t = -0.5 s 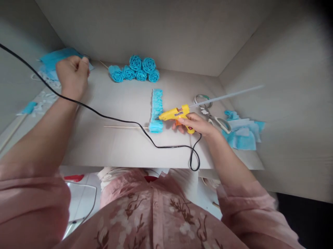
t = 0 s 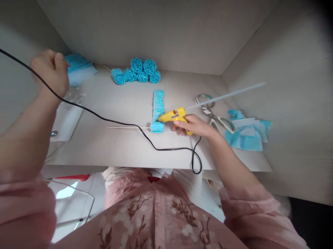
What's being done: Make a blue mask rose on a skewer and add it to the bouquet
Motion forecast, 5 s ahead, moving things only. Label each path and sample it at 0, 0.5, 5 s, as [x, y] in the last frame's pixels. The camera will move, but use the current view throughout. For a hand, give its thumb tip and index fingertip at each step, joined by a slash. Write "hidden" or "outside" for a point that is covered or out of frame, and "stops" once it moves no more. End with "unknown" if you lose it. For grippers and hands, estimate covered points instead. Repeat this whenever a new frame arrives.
yellow hot glue gun: [176, 116] [176, 116] [184, 108]
right hand: [172, 122]/[173, 130] [172, 123]/[176, 130] [180, 115]/[179, 118]

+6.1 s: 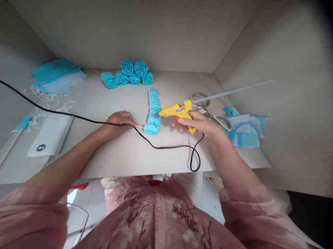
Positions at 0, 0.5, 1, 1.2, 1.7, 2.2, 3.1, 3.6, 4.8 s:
yellow hot glue gun: [180, 111] [175, 115] [180, 118] [183, 114] [178, 117] [180, 117] [178, 116] [175, 118] [183, 109]
right hand: [175, 121]/[173, 122] [171, 123]/[171, 128] [177, 127]/[181, 131] [180, 123]/[179, 127] [177, 125]/[178, 130] [175, 125]/[177, 129] [176, 126]/[175, 130] [174, 127]/[173, 131] [181, 119]/[178, 123]

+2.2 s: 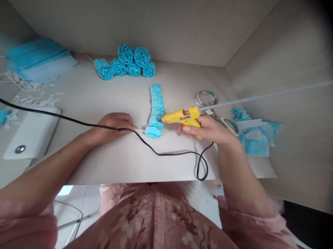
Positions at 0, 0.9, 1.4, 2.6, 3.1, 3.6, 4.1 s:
yellow hot glue gun: [184, 118] [183, 118] [179, 119] [189, 110] [184, 111] [180, 113] [179, 114]
right hand: [179, 129]/[179, 131] [180, 130]/[178, 132] [177, 131]/[175, 133] [186, 122]/[181, 125] [181, 121]/[178, 125] [175, 120]/[174, 128] [177, 122]/[177, 128]

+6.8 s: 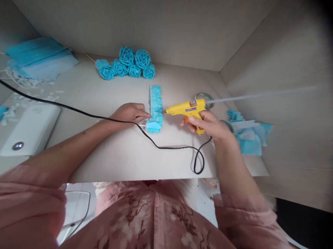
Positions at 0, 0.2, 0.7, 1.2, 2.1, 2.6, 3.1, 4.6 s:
yellow hot glue gun: [189, 109] [181, 111] [175, 113] [180, 112] [176, 112] [176, 112] [181, 111] [187, 112]
right hand: [186, 117]/[182, 125] [178, 119]/[175, 125] [172, 121]/[172, 127] [177, 119]/[176, 126] [174, 119]/[173, 126] [172, 119]/[172, 126] [178, 118]/[176, 125] [185, 121]/[183, 126]

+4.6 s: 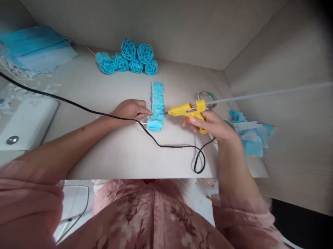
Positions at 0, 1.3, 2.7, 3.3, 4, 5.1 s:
yellow hot glue gun: [190, 111] [182, 116] [182, 115] [179, 120] [179, 120] [181, 115]
left hand: [147, 113]/[151, 115] [146, 113]/[151, 115] [147, 113]/[152, 115] [146, 113]/[151, 115] [148, 111]/[154, 113] [154, 110]/[157, 112]
right hand: [188, 119]/[185, 125] [175, 126]/[179, 126] [178, 125]/[175, 121] [175, 127]/[170, 115] [175, 127]/[170, 116] [177, 124]/[179, 123]

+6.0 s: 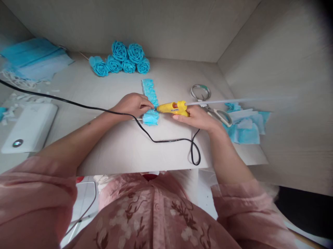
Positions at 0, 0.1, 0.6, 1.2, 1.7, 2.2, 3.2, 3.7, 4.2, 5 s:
yellow hot glue gun: [174, 109] [174, 109] [174, 108] [181, 103] [183, 103] [177, 106] [176, 110] [181, 106] [177, 108] [171, 110]
left hand: [150, 107]/[153, 110] [149, 105]/[153, 108] [143, 108]/[149, 110] stops
right hand: [171, 117]/[176, 119] [171, 117]/[177, 119] [171, 117]/[174, 118] [179, 110]/[177, 115] [180, 110]/[178, 115] [176, 113]/[174, 117] [172, 119]/[173, 115] [177, 115]/[177, 112] unknown

